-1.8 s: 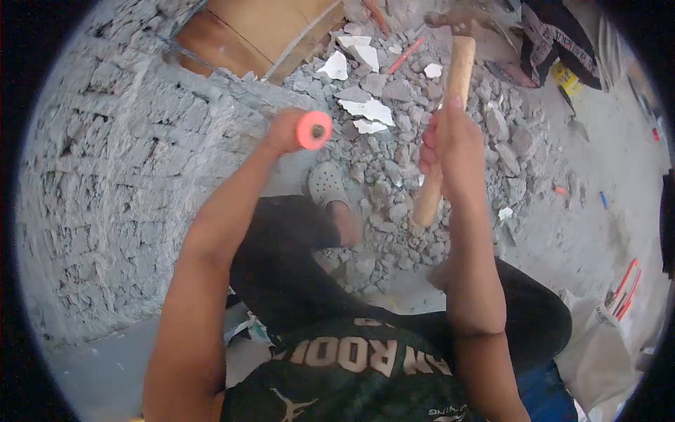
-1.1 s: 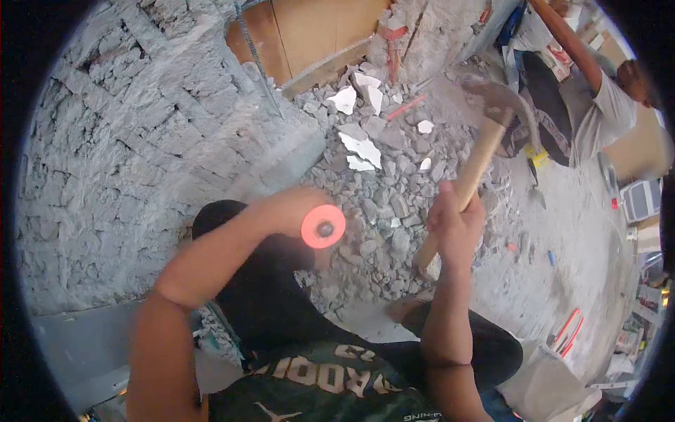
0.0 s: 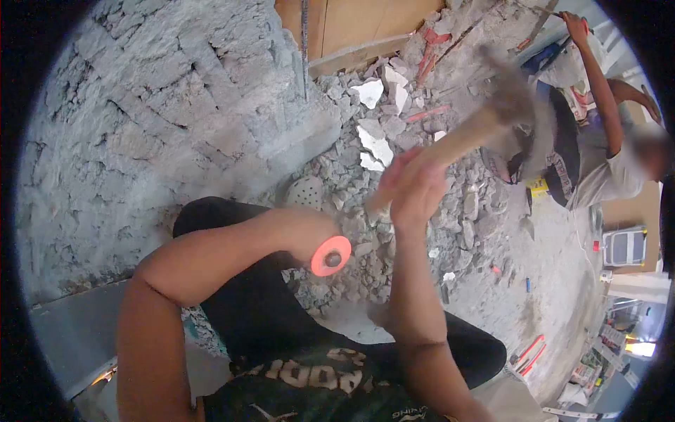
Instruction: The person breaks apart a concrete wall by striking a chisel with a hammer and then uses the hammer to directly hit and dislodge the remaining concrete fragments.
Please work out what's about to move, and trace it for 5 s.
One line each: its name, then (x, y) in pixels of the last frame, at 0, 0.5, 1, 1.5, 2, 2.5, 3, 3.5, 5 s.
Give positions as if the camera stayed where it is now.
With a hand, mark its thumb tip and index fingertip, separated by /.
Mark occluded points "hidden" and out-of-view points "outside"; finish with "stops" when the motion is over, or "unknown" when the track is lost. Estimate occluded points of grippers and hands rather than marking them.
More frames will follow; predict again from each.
claw hammer with wooden handle: (454, 146) (370, 168) (388, 231) (391, 224) (445, 206) (504, 271) (435, 203) (349, 194) (381, 200)
steel chisel with orange hand guard: (323, 251) (319, 237) (353, 248) (358, 149) (345, 123) (352, 116) (347, 116) (338, 115) (335, 121)
left hand: (318, 259)/(318, 249) (317, 247)/(317, 237) (351, 262)/(357, 248) (367, 161)/(378, 144) (353, 133)/(361, 118) (361, 127)/(369, 112) (354, 126)/(361, 111) (344, 125)/(351, 112) (344, 129)/(354, 117)
right hand: (426, 159)/(400, 158) (366, 179)/(371, 192) (388, 236)/(382, 251) (390, 228)/(386, 244) (421, 194)/(417, 199) (472, 233)/(455, 242) (406, 210)/(401, 210) (340, 214)/(339, 213) (370, 201)/(367, 204)

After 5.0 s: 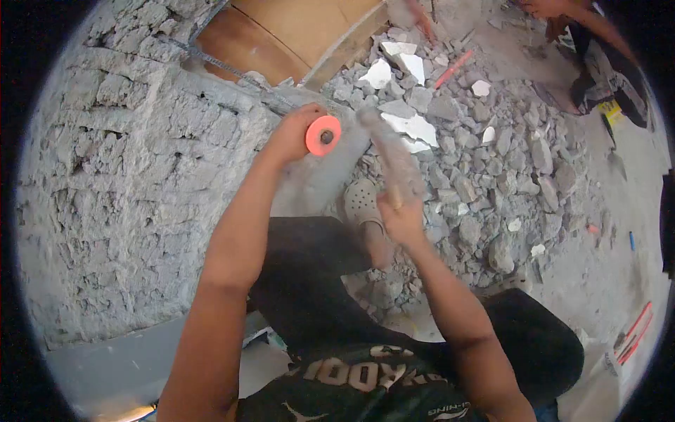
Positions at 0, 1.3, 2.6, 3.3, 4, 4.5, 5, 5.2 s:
claw hammer with wooden handle: (394, 190) (422, 171) (438, 144) (453, 157) (481, 155) (357, 92) (277, 70) (296, 67)
steel chisel with orange hand guard: (313, 132) (327, 139) (313, 93) (340, 86) (284, 67) (388, 106) (368, 88) (296, 119)
left hand: (326, 135)/(330, 118) (342, 151)/(343, 137) (338, 96)/(332, 81) (364, 93)/(359, 74) (306, 63)/(296, 54) (403, 222)/(391, 202) (384, 198)/(374, 183) (323, 199)/(309, 189)
right hand: (379, 196)/(382, 198) (411, 183)/(413, 189) (417, 170)/(421, 177) (434, 164)/(435, 180) (459, 158)/(459, 170) (363, 100)/(367, 123) (280, 71)/(298, 77) (305, 66)/(321, 72)

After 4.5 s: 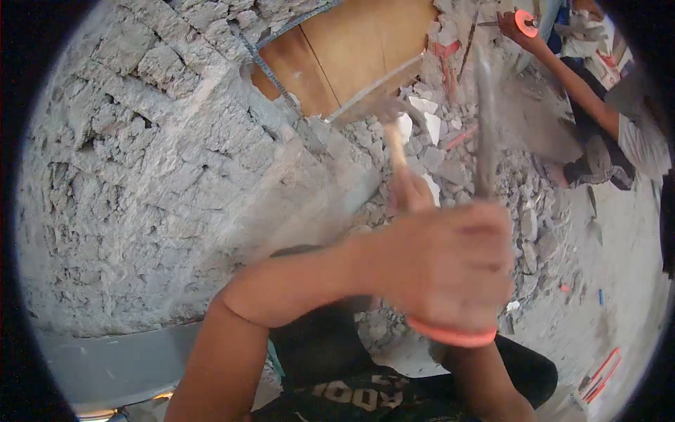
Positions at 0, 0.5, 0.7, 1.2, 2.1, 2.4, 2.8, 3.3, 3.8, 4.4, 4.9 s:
claw hammer with wooden handle: (398, 153) (323, 106) (339, 107) (380, 135) (370, 112) (396, 119) (361, 136) (418, 245) (434, 215) (469, 283) (384, 246)
steel chisel with orange hand guard: (481, 216) (456, 186) (386, 191) (432, 217) (482, 166) (498, 170) (503, 181) (415, 197) (358, 230) (345, 195) (338, 174)
left hand: (473, 301)/(474, 289) (458, 280)/(459, 271) (403, 271)/(398, 263) (418, 311)/(417, 303) (501, 217)/(491, 207) (514, 222)/(503, 214) (509, 247)/(505, 233) (425, 216)/(431, 200) (366, 246)/(373, 231) (359, 213)/(365, 194) (362, 187)/(363, 167)
right hand: (403, 163)/(399, 184) (329, 109)/(340, 118) (350, 110)/(359, 118) (379, 142)/(383, 144) (374, 118)/(377, 123) (398, 117)/(397, 132) (370, 138)/(379, 149) (408, 224)/(413, 224) (420, 231)/(427, 233) (413, 265)/(419, 268) (372, 262)/(376, 264)

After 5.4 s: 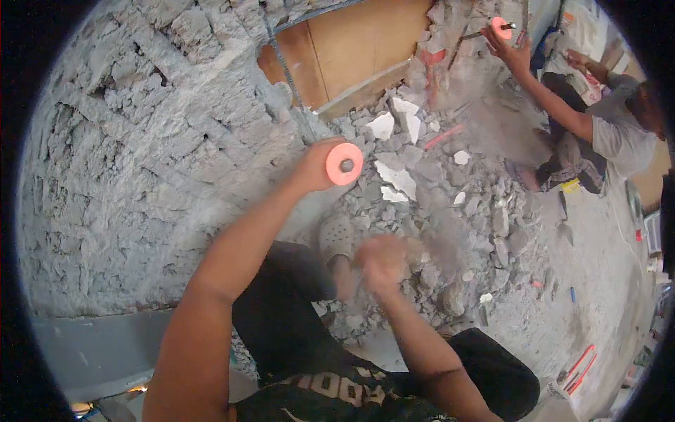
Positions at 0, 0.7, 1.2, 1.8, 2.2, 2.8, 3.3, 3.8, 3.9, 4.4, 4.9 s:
claw hammer with wooden handle: (411, 251) (420, 273) (425, 228) (363, 212) (499, 254) (484, 235) (358, 218) (401, 222) (362, 224) (409, 215) (406, 215)
steel chisel with orange hand guard: (334, 159) (322, 170) (325, 162) (344, 146) (340, 145) (337, 168) (338, 145) (333, 146) (333, 148) (331, 172) (349, 137)
left hand: (347, 171)/(349, 153) (333, 192)/(340, 182) (335, 176)/(343, 156) (359, 158)/(360, 145) (355, 151)/(356, 137) (347, 180)/(351, 170) (353, 156)/(354, 140) (346, 154)/(347, 137) (346, 158)/(347, 139) (343, 188)/(345, 181) (359, 147)/(364, 134)
right hand: (371, 249)/(369, 251) (364, 257)/(368, 262) (386, 234)/(387, 243) (357, 227)/(355, 231) (471, 235)/(467, 241) (429, 221)/(428, 223) (352, 231)/(352, 235) (370, 233)/(371, 237) (350, 236)/(352, 238) (388, 223)/(388, 231) (391, 223)/(391, 226)

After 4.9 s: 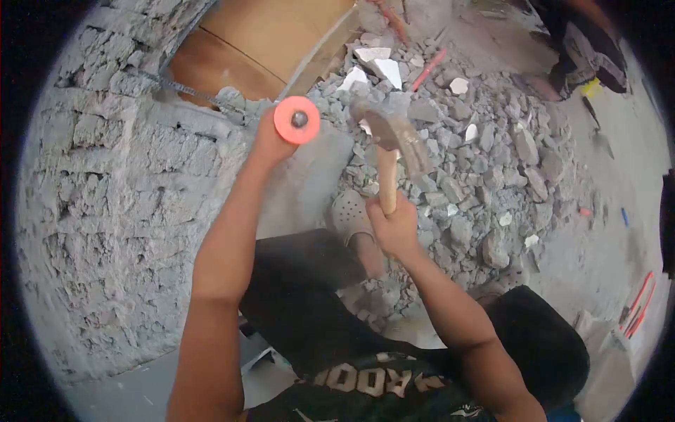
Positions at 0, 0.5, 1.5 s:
claw hammer with wooden handle: (388, 181) (395, 171) (270, 93)
steel chisel with orange hand guard: (290, 120) (284, 127) (302, 221)
left hand: (306, 125)/(305, 110) (301, 133)/(299, 118) (314, 258)/(325, 237)
right hand: (371, 198)/(375, 199) (373, 190)/(376, 199) (280, 92)/(303, 110)

